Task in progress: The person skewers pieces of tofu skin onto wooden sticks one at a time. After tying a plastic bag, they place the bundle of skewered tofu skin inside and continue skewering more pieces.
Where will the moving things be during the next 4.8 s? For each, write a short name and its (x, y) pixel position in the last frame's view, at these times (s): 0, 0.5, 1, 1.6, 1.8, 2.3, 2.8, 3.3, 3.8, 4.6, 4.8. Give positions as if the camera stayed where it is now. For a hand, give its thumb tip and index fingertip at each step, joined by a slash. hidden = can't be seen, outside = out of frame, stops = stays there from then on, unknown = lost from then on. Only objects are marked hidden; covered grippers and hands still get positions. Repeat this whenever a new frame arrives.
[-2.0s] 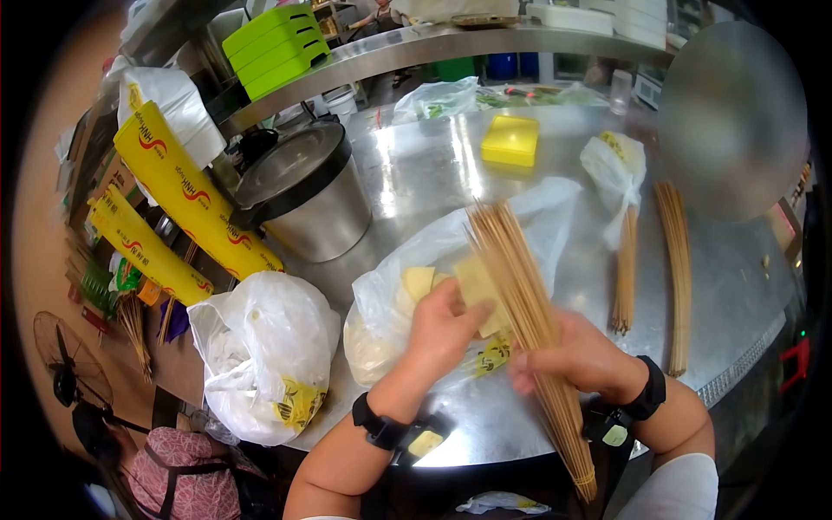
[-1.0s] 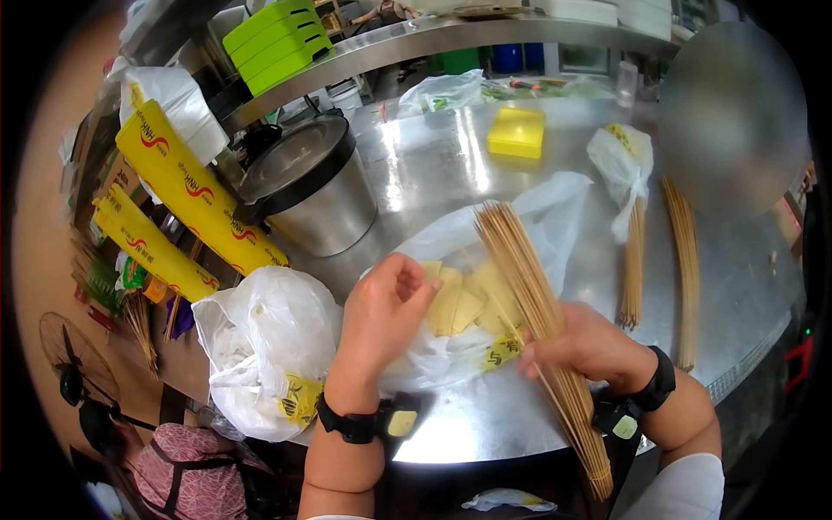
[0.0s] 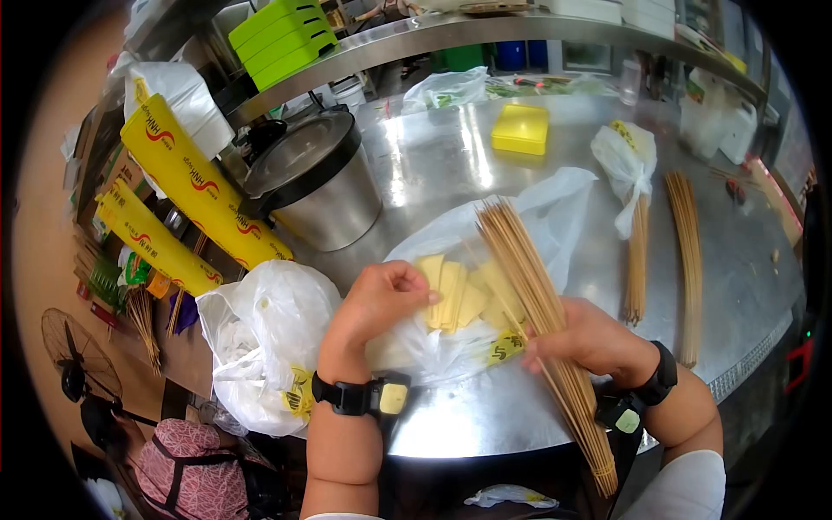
yellow tofu skin piece: hidden (416, 276) (419, 240) (439, 245) (440, 246) (451, 248) (447, 242) (457, 259) (454, 258) (475, 270) (487, 277)
left hand: (434, 293)/(421, 288) (403, 275)/(405, 272) (417, 247)/(406, 233) (428, 244)/(422, 235) (427, 248)/(421, 237) (441, 254)/(437, 236) (442, 254)/(439, 225) (449, 256)/(442, 230) (447, 253)/(433, 227) (474, 271)/(461, 249) (490, 278)/(480, 256)
right hand: (532, 346)/(532, 334) (531, 343)/(532, 333) (530, 349)/(531, 336) (522, 361)/(524, 344) (522, 360)/(524, 344) (523, 358)/(524, 341) (522, 359)/(523, 341) (522, 358)/(523, 338) (522, 358)/(522, 338) (528, 347)/(524, 327) (529, 342)/(525, 322)

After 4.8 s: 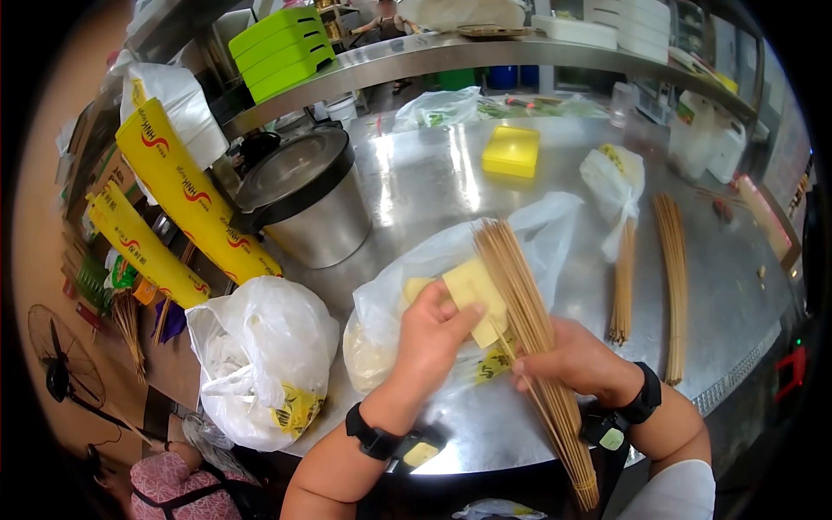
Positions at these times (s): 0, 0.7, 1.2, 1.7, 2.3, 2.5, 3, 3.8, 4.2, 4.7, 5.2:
yellow tofu skin piece: (477, 300) (488, 327) hidden hidden hidden hidden hidden hidden hidden hidden hidden
yellow tofu skin piece: hidden hidden hidden hidden (409, 306) (415, 307) (412, 306) (420, 277) (422, 265) (430, 269) (433, 271)
left hand: (481, 302)/(471, 280) (480, 298)/(468, 280) (438, 292)/(430, 291) (423, 310)/(408, 312) (396, 302)/(393, 300) (401, 304)/(395, 295) (399, 307)/(399, 303) (409, 268)/(401, 257) (410, 266)/(405, 254) (415, 269)/(410, 256) (429, 277)/(417, 258)
right hand: (518, 364)/(514, 344) (513, 368)/(500, 342) (517, 368)/(519, 353) (518, 368)/(520, 354) (517, 369)/(518, 357) (518, 369)/(518, 356) (522, 368)/(515, 358) (516, 378)/(514, 362) stops

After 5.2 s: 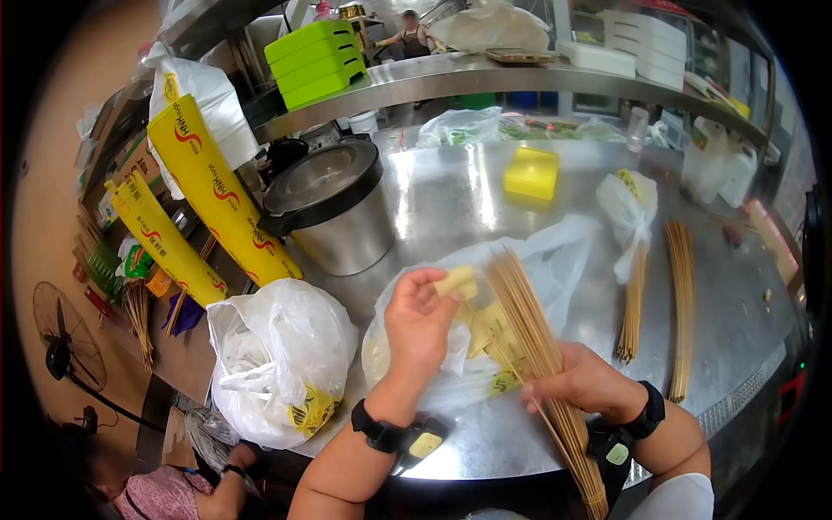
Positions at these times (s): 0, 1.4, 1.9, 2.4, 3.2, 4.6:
yellow tofu skin piece: (458, 283) (468, 295) (486, 299) (495, 312) (509, 338) hidden
left hand: (453, 289)/(443, 270) (455, 285)/(448, 268) (482, 299)/(471, 284) (500, 315)/(493, 297) (504, 312)/(503, 305) (446, 328)/(427, 323)
right hand: (526, 386)/(528, 371) (528, 384)/(529, 368) (533, 376)/(534, 362) (532, 373)/(532, 357) (531, 380)/(519, 357) (535, 376)/(533, 363)

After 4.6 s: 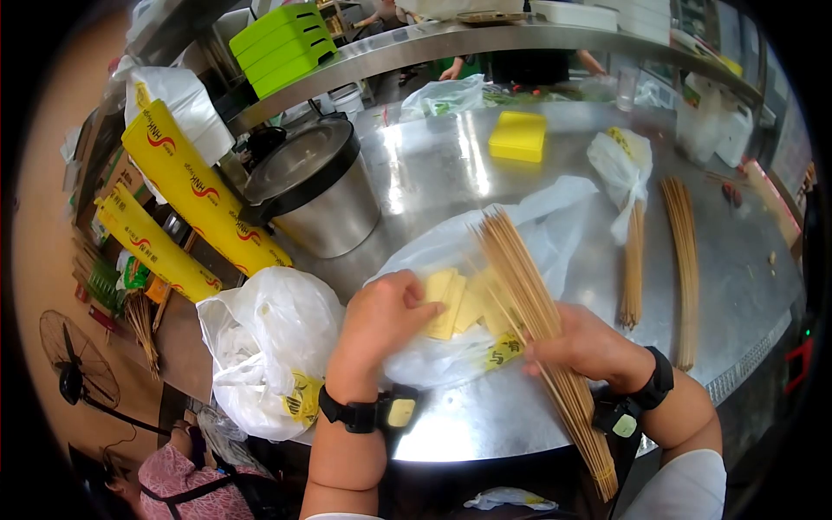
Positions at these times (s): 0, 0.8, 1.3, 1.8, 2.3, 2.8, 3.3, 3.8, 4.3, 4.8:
yellow tofu skin piece: (435, 296) (416, 267) (430, 258) (445, 257) (452, 267) (452, 267) (453, 267) (476, 277) (488, 287) (496, 311)
left hand: (434, 303)/(414, 299) (402, 263)/(405, 255) (414, 253)/(419, 243) (431, 260)/(429, 243) (443, 267)/(433, 243) (434, 258)/(424, 243) (440, 258)/(438, 248) (480, 285)/(468, 260) (497, 290)/(488, 275) (485, 277)/(489, 274)
right hand: (530, 349)/(527, 335) (529, 353)/(524, 338) (521, 363)/(513, 342) (522, 363)/(514, 342) (521, 361)/(513, 340) (522, 360)/(513, 338) (523, 360)/(515, 339) (527, 347)/(517, 325) (526, 345)/(522, 321) (519, 350)/(515, 334)

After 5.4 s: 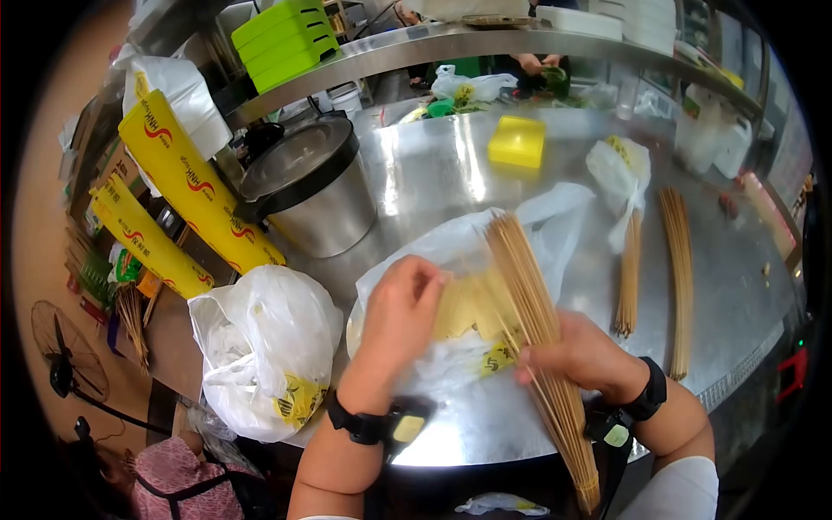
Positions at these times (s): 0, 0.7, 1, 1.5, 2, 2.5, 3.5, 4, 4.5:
yellow tofu skin piece: hidden (429, 300) (407, 270) (428, 259) (447, 260) (446, 266) (469, 275) (454, 274) (473, 280)
left hand: (440, 276)/(432, 277) (426, 307)/(418, 303) (401, 269)/(398, 265) (409, 248)/(417, 244) (438, 261)/(430, 244) (440, 264)/(434, 244) (454, 272)/(448, 254) (432, 260)/(431, 251) (466, 278)/(456, 264)
right hand: (525, 354)/(515, 335) (525, 354)/(516, 339) (525, 360)/(517, 343) (520, 371)/(516, 353) (523, 364)/(514, 345) (521, 367)/(514, 345) (523, 360)/(513, 337) (520, 364)/(511, 343) (525, 357)/(514, 335)

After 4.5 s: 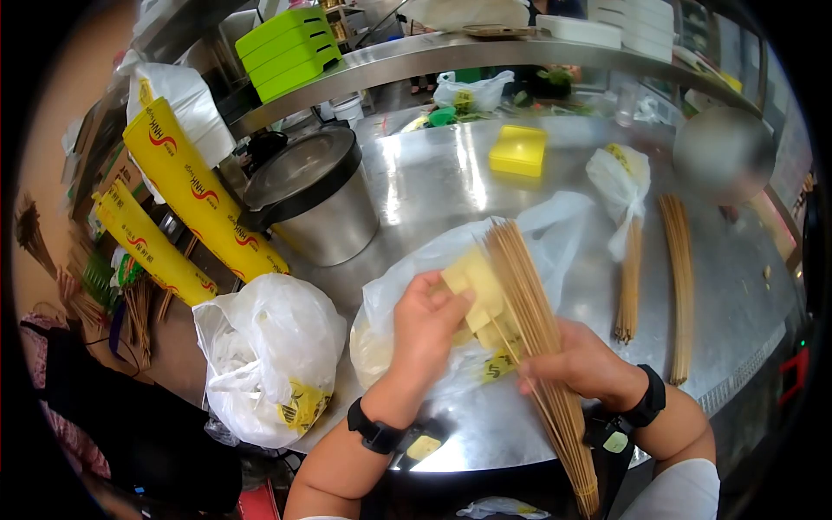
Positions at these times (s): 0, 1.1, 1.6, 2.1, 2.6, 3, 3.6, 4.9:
yellow tofu skin piece: (474, 289) (492, 326) hidden hidden hidden hidden hidden hidden
yellow tofu skin piece: hidden hidden hidden (434, 312) (425, 312) (417, 280) (420, 264) (445, 281)
left hand: (468, 287)/(458, 273) (484, 291)/(483, 288) (456, 283)/(452, 283) (428, 306)/(412, 303) (417, 299)/(411, 299) (396, 276)/(398, 263) (411, 262)/(414, 251) (437, 276)/(436, 257)
right hand: (526, 364)/(515, 343) (516, 371)/(510, 353) (524, 365)/(527, 352) (525, 362)/(526, 351) (527, 361)/(527, 350) (525, 363)/(523, 348) (518, 374)/(521, 358) (517, 373)/(520, 355)

